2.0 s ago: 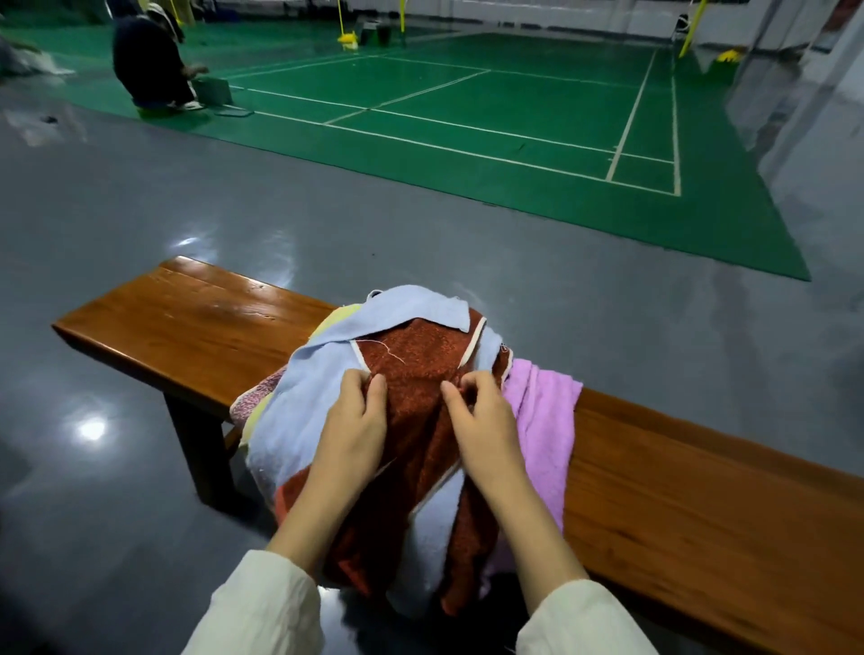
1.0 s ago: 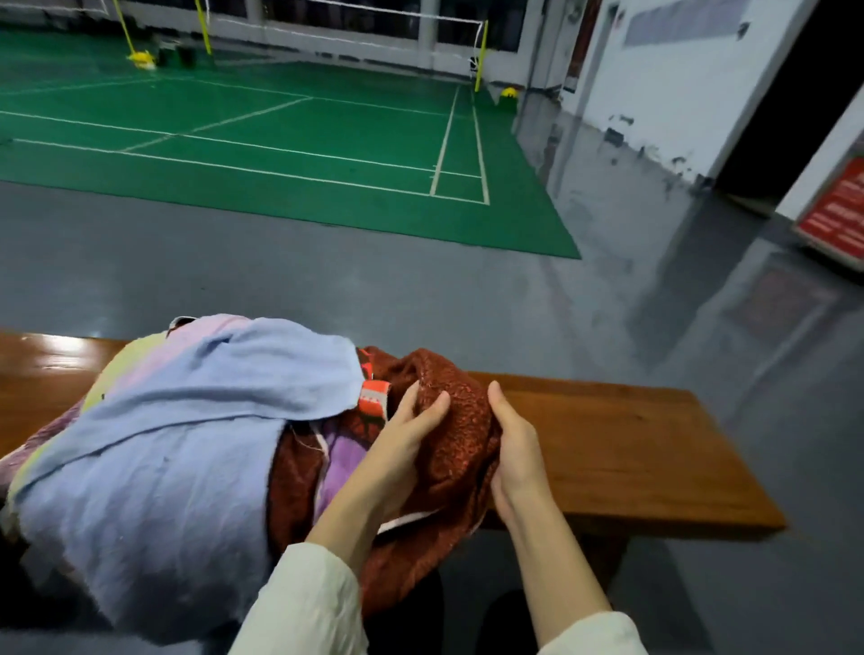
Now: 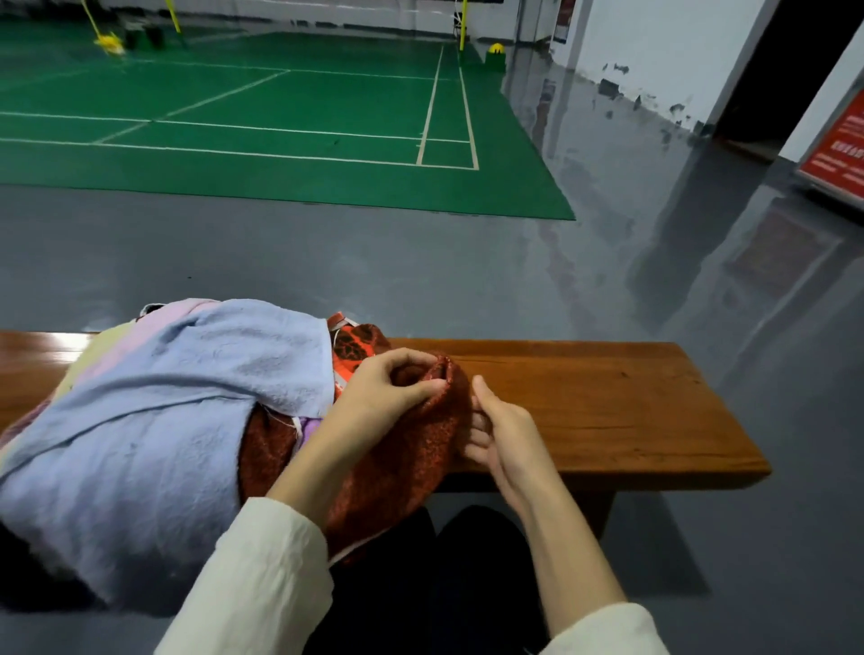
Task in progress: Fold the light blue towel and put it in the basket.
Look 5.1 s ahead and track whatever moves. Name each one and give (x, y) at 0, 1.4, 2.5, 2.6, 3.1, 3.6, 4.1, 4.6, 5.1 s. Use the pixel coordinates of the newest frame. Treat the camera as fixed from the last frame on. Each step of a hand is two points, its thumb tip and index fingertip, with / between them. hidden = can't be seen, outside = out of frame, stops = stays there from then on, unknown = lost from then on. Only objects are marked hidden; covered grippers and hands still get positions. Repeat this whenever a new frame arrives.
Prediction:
rust-red patterned towel: (405, 446) (431, 420) (409, 432) (407, 432) (398, 434) (414, 468) (400, 433) (384, 505) (397, 473)
left hand: (447, 382)/(446, 363) (483, 516)/(470, 505) (380, 489)/(388, 471) (376, 485)/(377, 465) (397, 443)/(397, 443) (331, 453)/(343, 448) (421, 462)/(436, 456) (325, 449)/(329, 464) (447, 508)/(453, 493)
right hand: (472, 380)/(443, 396) (464, 483)/(459, 455) (472, 470)/(462, 463) (476, 466)/(466, 460) (427, 451)/(429, 428) (514, 447)/(506, 455) (417, 474)/(412, 479) (438, 513)/(446, 519) (425, 494)/(420, 498)

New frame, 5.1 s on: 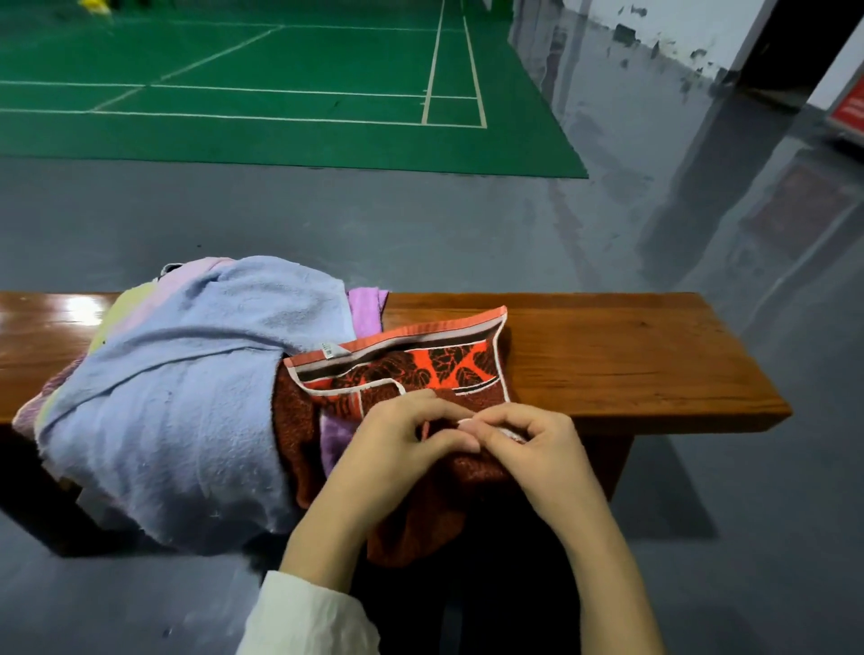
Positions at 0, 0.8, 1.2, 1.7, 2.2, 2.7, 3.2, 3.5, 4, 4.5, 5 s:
rust-red patterned towel: (432, 405) (434, 465) (397, 452) (428, 453) (470, 462) (483, 465) (484, 469) (454, 463) (421, 370) (441, 404) (438, 399)
left hand: (482, 436)/(488, 422) (425, 407)/(423, 405) (309, 390)/(311, 391) (402, 380)/(420, 363) (468, 402)/(480, 368) (494, 397)/(462, 413) (494, 405)/(477, 406) (463, 423)/(433, 427) (375, 325)/(317, 336) (313, 347)/(311, 343) (309, 324)/(304, 336)
right hand: (459, 425)/(456, 427) (452, 433)/(455, 444) (485, 433)/(494, 438) (462, 401)/(479, 417) (493, 388)/(472, 378) (506, 380)/(466, 394) (499, 402)/(484, 397) (515, 353)/(495, 361) (573, 227)/(548, 240) (606, 334)/(585, 334) (608, 324)/(588, 323)

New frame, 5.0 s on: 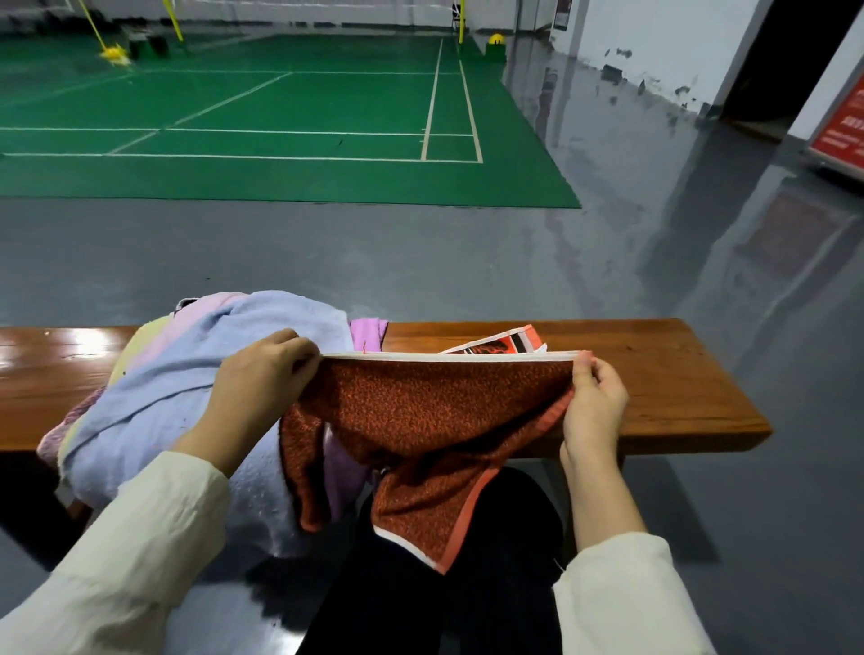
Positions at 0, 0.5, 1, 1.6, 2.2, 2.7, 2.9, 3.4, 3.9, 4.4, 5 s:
rust-red patterned towel: (432, 421) (438, 376) (447, 336) (490, 193) (463, 424) (456, 428) (448, 425) (446, 422) (457, 416) (485, 436) (467, 444)
left hand: (314, 354)/(310, 365) (305, 280)/(294, 286) (262, 184)/(258, 194) (268, 46)/(284, 55) (335, 384)/(344, 384) (390, 381)/(391, 385) (383, 373)/(385, 376) (354, 363)/(335, 370) (393, 357)/(394, 357) (415, 391)/(425, 383) (390, 457)/(404, 410)
right hand: (587, 350)/(569, 349) (605, 271)/(596, 276) (690, 227)/(667, 235) (758, 82)/(741, 99) (608, 409)/(605, 405) (409, 401)/(409, 377) (386, 384)/(384, 382) (385, 372)/(380, 372) (407, 360)/(402, 359) (429, 386)/(427, 383) (479, 369)/(468, 368)

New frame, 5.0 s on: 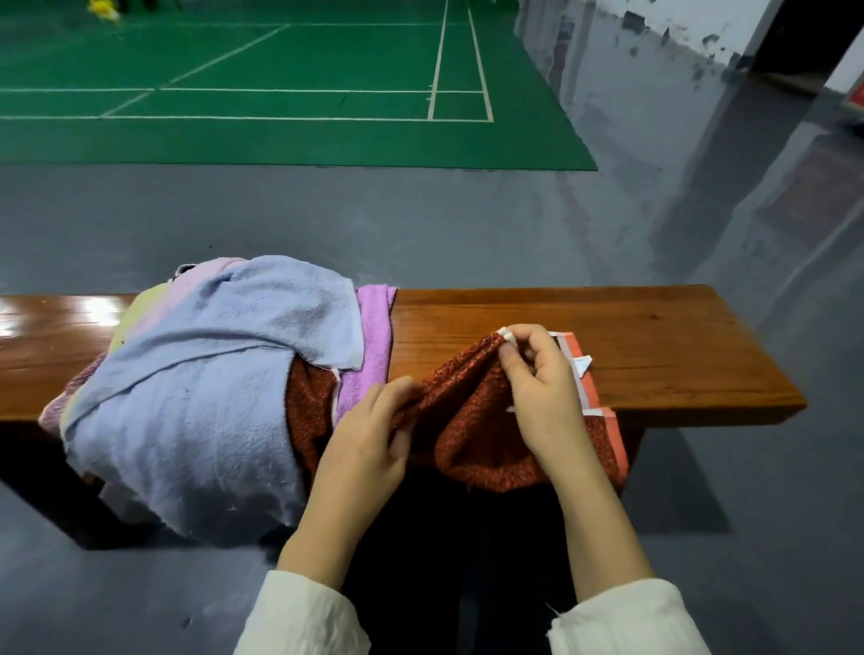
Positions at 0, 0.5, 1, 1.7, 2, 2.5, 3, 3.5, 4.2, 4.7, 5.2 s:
rust-red patterned towel: (486, 419) (479, 419) (480, 418) (539, 337) (522, 311) (498, 351) (474, 409) (469, 384) (471, 398) (472, 383) (716, 437)
left hand: (403, 431)/(418, 383) (407, 416)/(408, 402) (405, 403)/(398, 392) (473, 177)/(479, 181) (461, 106)/(461, 123) (436, 305)/(432, 311) (432, 371)/(432, 362) (421, 353)/(411, 366) (434, 362)/(392, 373) (424, 336)/(420, 342) (673, 358)/(666, 366)
right hand: (500, 339)/(488, 337) (526, 330)/(514, 332) (542, 337)/(530, 340) (705, 169)/(695, 174) (679, 103)/(664, 118) (594, 302)/(589, 302) (523, 399)/(521, 392) (518, 352)/(520, 356) (501, 372)/(535, 388) (522, 347)/(531, 353) (849, 431)/(843, 456)

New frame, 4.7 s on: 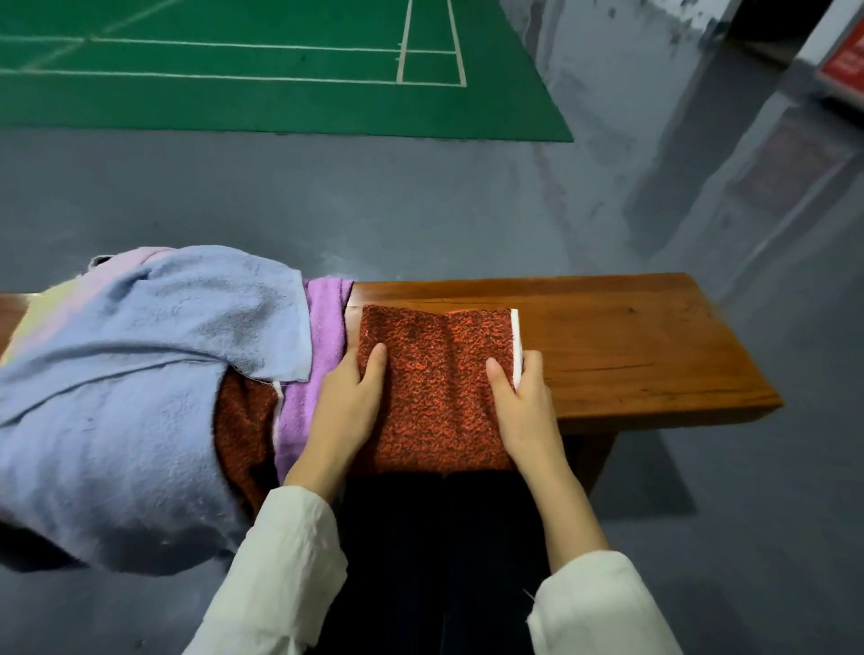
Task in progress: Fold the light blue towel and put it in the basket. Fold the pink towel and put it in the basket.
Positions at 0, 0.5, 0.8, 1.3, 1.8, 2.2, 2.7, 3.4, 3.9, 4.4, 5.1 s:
rust-red patterned towel: (437, 392) (704, 461) outside outside outside outside outside outside outside hidden hidden
left hand: (379, 344)/(377, 347) (661, 376)/(651, 383) outside outside outside outside outside outside (862, 469)/(826, 461) (390, 371)/(385, 371) (95, 362)/(101, 376)
right hand: (491, 356)/(501, 361) (856, 466)/(844, 490) outside unknown

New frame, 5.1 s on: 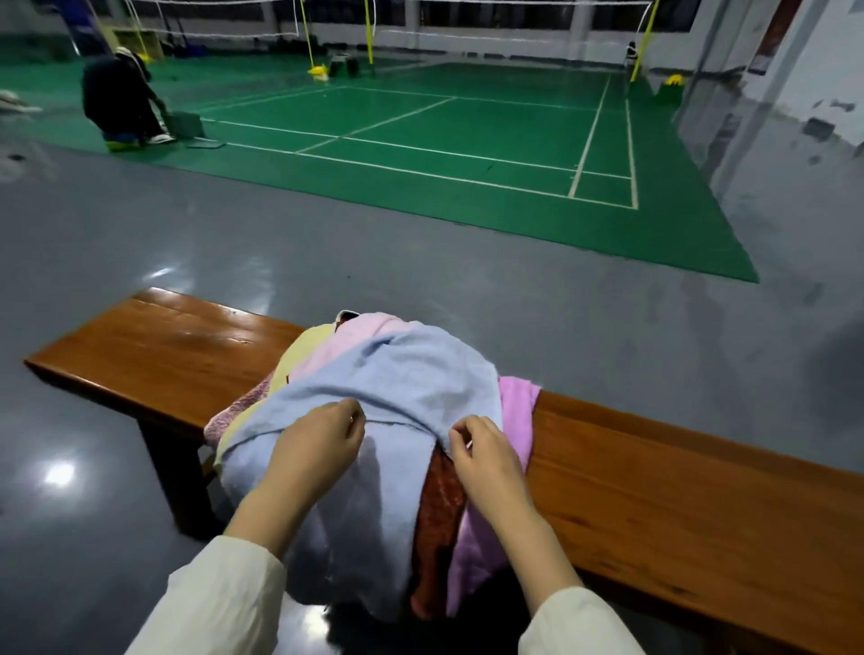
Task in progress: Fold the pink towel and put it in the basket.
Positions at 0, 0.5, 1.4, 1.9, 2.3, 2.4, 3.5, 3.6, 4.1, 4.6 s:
light blue towel: (371, 446) (367, 439) (454, 424) (580, 524) (601, 525) (594, 520) (578, 514) (585, 516) (591, 536) (616, 551)
left hand: (356, 411)/(353, 422) (352, 408)/(347, 399) (411, 417)/(404, 419) (617, 448)/(627, 473) (607, 436)/(623, 439) (579, 420)/(598, 417) (599, 525)/(607, 529) (604, 523)/(617, 535) (553, 551)/(563, 553) (609, 561)/(609, 568)
right hand: (454, 430)/(454, 435) (404, 416)/(409, 410) (506, 432)/(512, 443) (593, 516)/(583, 504) unknown

